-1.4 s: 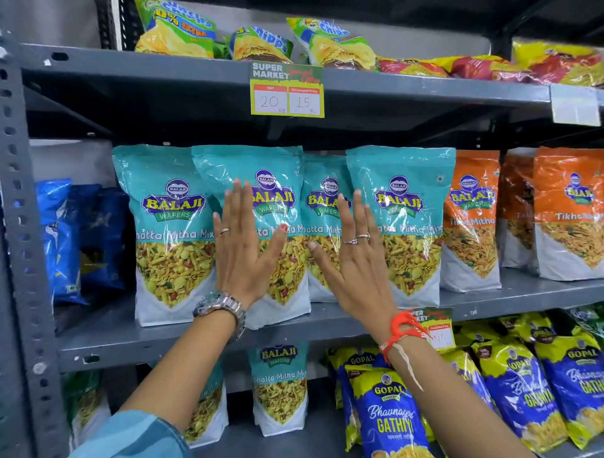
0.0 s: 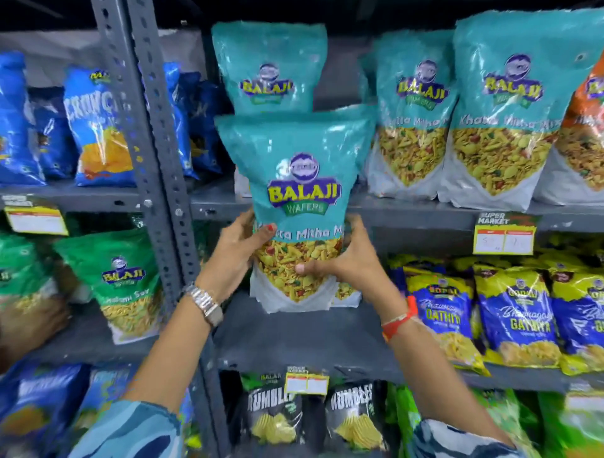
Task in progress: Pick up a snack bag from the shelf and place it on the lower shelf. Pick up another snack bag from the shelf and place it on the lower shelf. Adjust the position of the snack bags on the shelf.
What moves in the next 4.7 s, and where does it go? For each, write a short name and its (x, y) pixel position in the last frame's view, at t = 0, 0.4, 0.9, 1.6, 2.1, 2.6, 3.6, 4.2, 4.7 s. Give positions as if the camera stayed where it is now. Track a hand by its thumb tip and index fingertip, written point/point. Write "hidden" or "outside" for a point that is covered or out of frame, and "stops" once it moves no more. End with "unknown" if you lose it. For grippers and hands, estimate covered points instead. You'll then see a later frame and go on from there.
teal Balaji snack bag: (300, 215) (267, 286) (265, 286) (272, 273) stops
teal Balaji snack bag: (508, 113) (508, 113) (508, 113) (508, 113) (509, 111) (522, 112) (375, 296) (351, 290) (364, 276)
left hand: (278, 227)/(278, 207) (252, 302)/(252, 287) (247, 298)/(238, 287) (396, 200)/(394, 182) (497, 136)/(457, 132) (481, 130)/(467, 133) (350, 320)/(346, 299) (326, 306)/(312, 287) (363, 202)/(364, 192)
right hand: (294, 269)/(329, 219) (266, 322)/(298, 282) (263, 316)/(288, 288) (435, 223)/(452, 214) (505, 155)/(545, 148) (501, 174)/(557, 147) (362, 346)/(390, 317) (343, 331)/(368, 309) (438, 213)/(458, 199)

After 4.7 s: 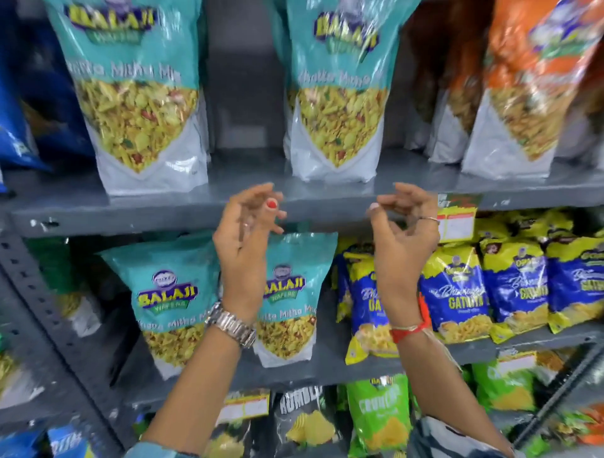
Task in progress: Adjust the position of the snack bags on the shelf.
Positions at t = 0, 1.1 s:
left hand: (274, 200)/(274, 185) (297, 92)/(309, 107)
right hand: (373, 205)/(395, 187) (356, 112)/(374, 110)

